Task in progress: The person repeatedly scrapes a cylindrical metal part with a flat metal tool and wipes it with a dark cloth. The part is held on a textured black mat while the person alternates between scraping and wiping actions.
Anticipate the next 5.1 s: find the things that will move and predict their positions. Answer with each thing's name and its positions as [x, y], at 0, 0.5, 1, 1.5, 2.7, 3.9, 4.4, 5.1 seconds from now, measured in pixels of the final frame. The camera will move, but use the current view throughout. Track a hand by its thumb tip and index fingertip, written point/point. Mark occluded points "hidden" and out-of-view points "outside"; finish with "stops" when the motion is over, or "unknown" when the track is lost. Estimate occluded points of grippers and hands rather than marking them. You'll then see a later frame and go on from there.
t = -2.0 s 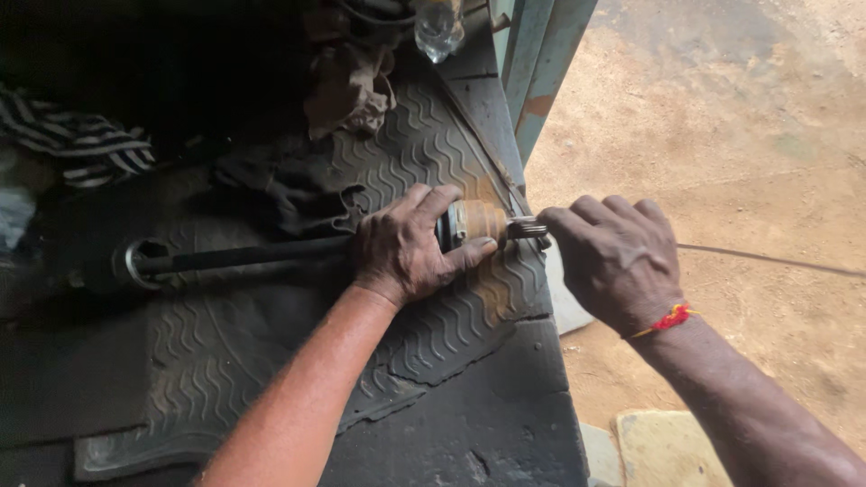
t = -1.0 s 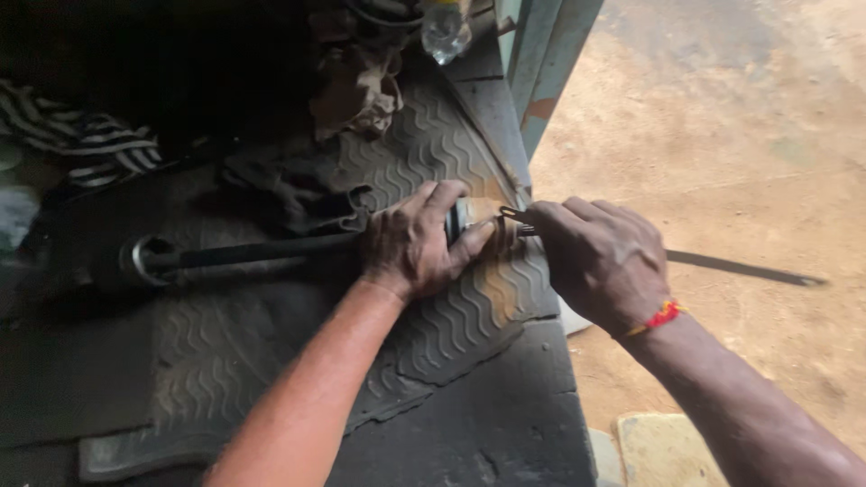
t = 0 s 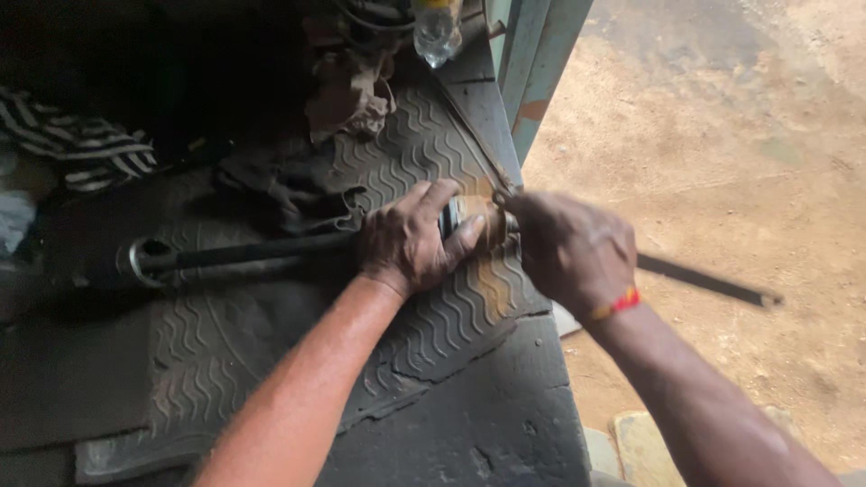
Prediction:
metal drive axle shaft: [333, 242] [332, 237] [330, 245] [330, 245] [328, 237] [327, 234] [326, 224] [326, 227]
flat metal hacksaw blade: [641, 262] [646, 278] [638, 268] [640, 281] [630, 291] [621, 299] [611, 272] [608, 260]
left hand: [481, 220]/[454, 189] [478, 220]/[453, 189] [480, 219]/[453, 192] [480, 224]/[452, 191] [470, 212]/[448, 189] [470, 207]/[450, 186] stops
right hand: [522, 204]/[507, 206] [522, 220]/[507, 212] [515, 214]/[499, 200] [520, 223]/[497, 211] [512, 226]/[496, 218] [508, 222]/[491, 214] [514, 209]/[487, 197] [506, 206]/[483, 190]

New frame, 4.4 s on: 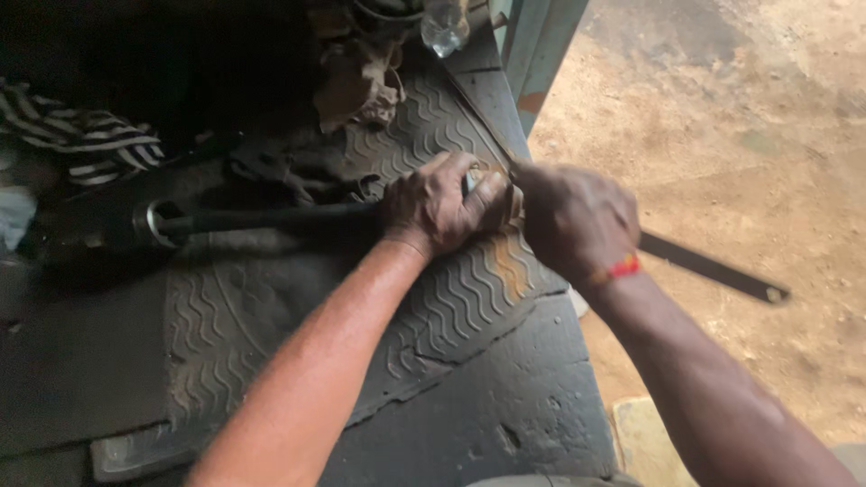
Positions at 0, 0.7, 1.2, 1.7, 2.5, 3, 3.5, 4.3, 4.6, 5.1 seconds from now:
metal drive axle shaft: [352, 212] [352, 215] [363, 211] [398, 226] [396, 224] [380, 235] [352, 241] [372, 234] [384, 232] [381, 229]
flat metal hacksaw blade: [645, 242] [633, 234] [625, 344] [604, 317] [592, 310] hidden hidden [375, 138] stops
dark cloth: [300, 172] [300, 172] [300, 172] [300, 172] [300, 172] [300, 172] [283, 142] [439, 54] [586, 145] [523, 194]
left hand: [498, 184]/[473, 165] [493, 186]/[469, 173] [491, 182]/[473, 165] [507, 249]/[485, 189] [506, 256]/[477, 196] [497, 252]/[471, 197] [493, 262]/[468, 195] [502, 265]/[482, 198] [502, 261]/[480, 192] [498, 259]/[478, 193]
right hand: [540, 189]/[512, 179] [532, 186]/[509, 171] [539, 316]/[524, 271] [533, 320]/[510, 279] [523, 325]/[506, 284] [517, 316]/[481, 268] [249, 220]/[221, 192] outside [627, 150]/[593, 131] [532, 224]/[535, 208]

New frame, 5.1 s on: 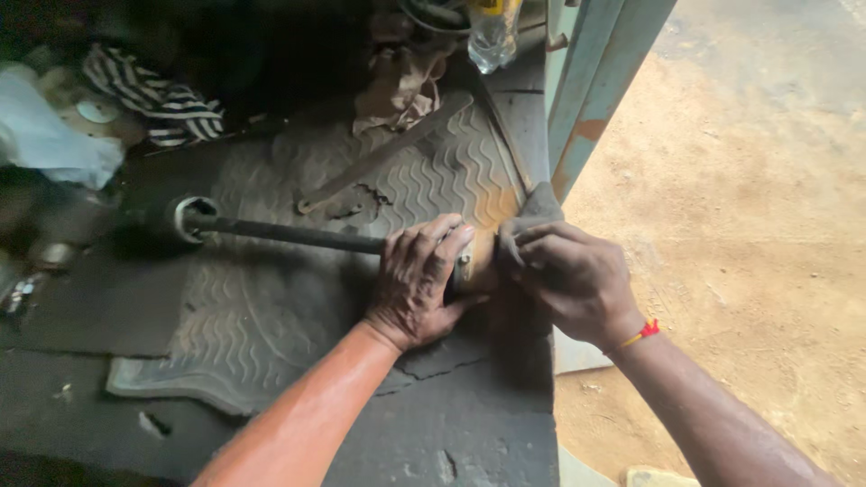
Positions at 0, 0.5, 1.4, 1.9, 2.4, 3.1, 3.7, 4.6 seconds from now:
metal drive axle shaft: [368, 245] [374, 246] [375, 249] [375, 244] [372, 243] [376, 242] [364, 235] [333, 245]
dark cloth: [530, 237] [524, 244] [550, 246] [543, 247] [537, 248] [543, 237] [791, 313] [783, 395]
left hand: [486, 298]/[469, 229] [482, 298]/[470, 233] [475, 287]/[460, 233] [471, 294]/[464, 230] [471, 280]/[459, 222] [485, 296]/[464, 221] [489, 284]/[471, 206] [462, 305]/[451, 237]
right hand: [521, 272]/[525, 256] [524, 214]/[527, 212] [454, 256]/[484, 197] [462, 328]/[508, 238] [444, 360]/[499, 260] [448, 294]/[489, 204] [819, 317]/[789, 303] [795, 396]/[771, 362]

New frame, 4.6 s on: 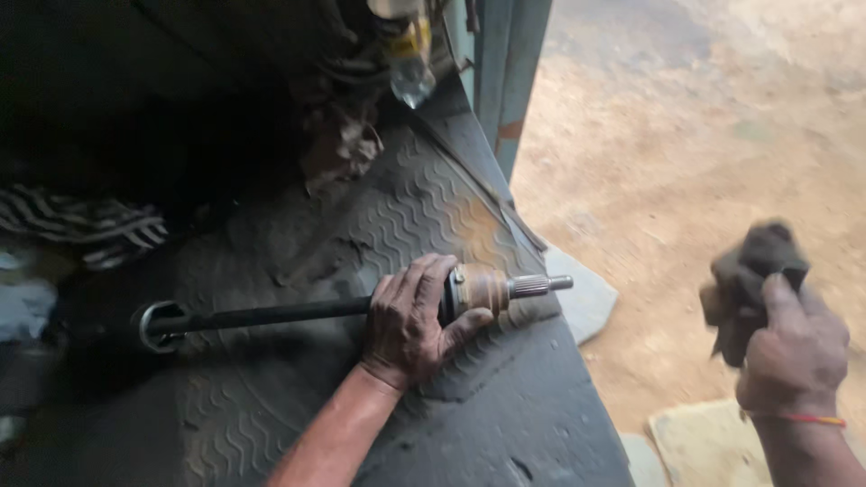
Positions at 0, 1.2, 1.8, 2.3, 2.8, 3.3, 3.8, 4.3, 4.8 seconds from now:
metal drive axle shaft: [346, 307] [374, 338] [371, 341] [368, 344] [341, 354] [359, 331] [358, 339] stops
dark cloth: [751, 287] [524, 299] [490, 276] [491, 308] [508, 317] [492, 282] [484, 289] [498, 299] [486, 285]
left hand: [488, 315]/[452, 258] [471, 351]/[448, 286] [488, 357]/[450, 289] [470, 348]/[445, 289] [471, 365]/[454, 303] [452, 327]/[447, 285] [452, 327]/[443, 284] [453, 327]/[447, 281] [471, 330]/[439, 273]
right hand: [766, 283]/[737, 264] [488, 364]/[487, 288] [479, 323]/[464, 290] [491, 373]/[495, 334] [508, 407]/[496, 357] [523, 344]/[512, 317] [491, 342]/[477, 303] [490, 373]/[481, 321] [466, 328]/[450, 310]

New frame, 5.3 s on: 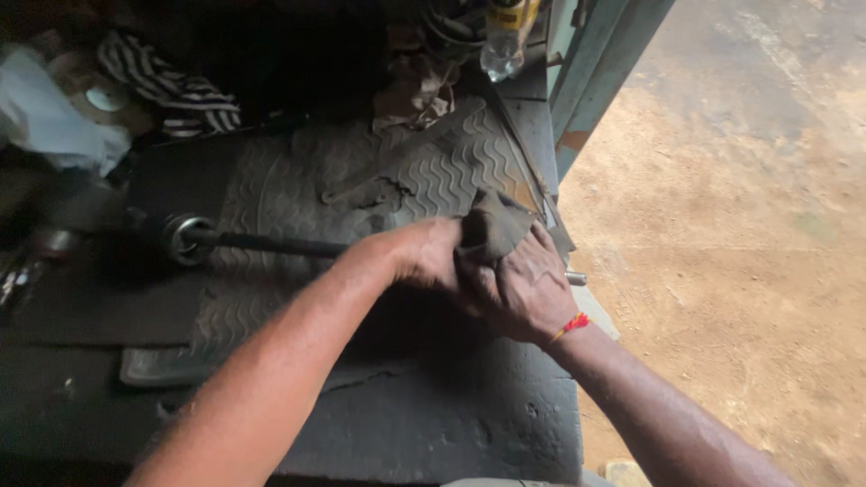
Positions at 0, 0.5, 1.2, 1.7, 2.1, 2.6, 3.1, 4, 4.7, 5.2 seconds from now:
metal drive axle shaft: [349, 252] [364, 247] [359, 251] [365, 243] [374, 247] [370, 250] [360, 246] [364, 250] [368, 249] [371, 257]
dark cloth: [495, 230] [507, 238] [507, 223] [508, 213] [529, 264] [528, 245] [675, 334] [543, 263] [512, 240] [572, 102]
left hand: [471, 316]/[491, 258] [485, 293]/[488, 233] [486, 293]/[493, 236] [482, 275]/[483, 231] [480, 290]/[481, 229] [486, 301]/[478, 236] [481, 305]/[482, 231] [482, 304]/[483, 228] [481, 301]/[476, 227] [497, 310]/[486, 234]
right hand: [477, 270]/[476, 234] [479, 283]/[474, 249] [473, 267]/[492, 270] [490, 259]/[472, 232] [485, 323]/[498, 278] [491, 291]/[498, 243] [717, 349]/[709, 326] [534, 277]/[529, 259] [518, 223]/[522, 210] [560, 67]/[554, 61]

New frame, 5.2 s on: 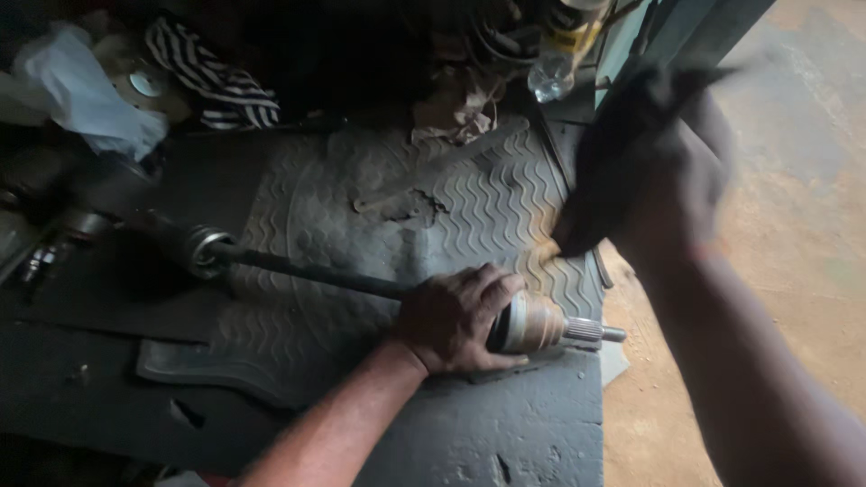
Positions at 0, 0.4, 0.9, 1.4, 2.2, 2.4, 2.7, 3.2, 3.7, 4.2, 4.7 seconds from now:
metal drive axle shaft: [390, 289] [373, 284] [368, 286] [381, 260] [407, 271] [408, 274] stops
flat metal hacksaw blade: [441, 165] [429, 166] [415, 168] [644, 374] [606, 441] [591, 386] [591, 428] [575, 373] [575, 367] [582, 441] [591, 450]
dark cloth: [625, 152] [324, 199] stops
left hand: [517, 361]/[515, 280] [517, 357]/[511, 287] [514, 359]/[502, 284] [523, 326]/[513, 247] [532, 323]/[523, 261] [529, 325]/[523, 263] [533, 320]/[529, 260] [530, 326]/[523, 260] [536, 332]/[527, 261] [535, 326]/[523, 256] [536, 321]/[533, 268]
right hand: [628, 125]/[622, 117] [400, 157]/[394, 145] [437, 169]/[436, 160] [631, 313]/[656, 249] [574, 370]/[584, 297] [572, 321]/[575, 261] [572, 348]/[578, 288] [562, 321]/[576, 266] [563, 311]/[578, 256] [565, 373]/[584, 308] [566, 363]/[575, 295]

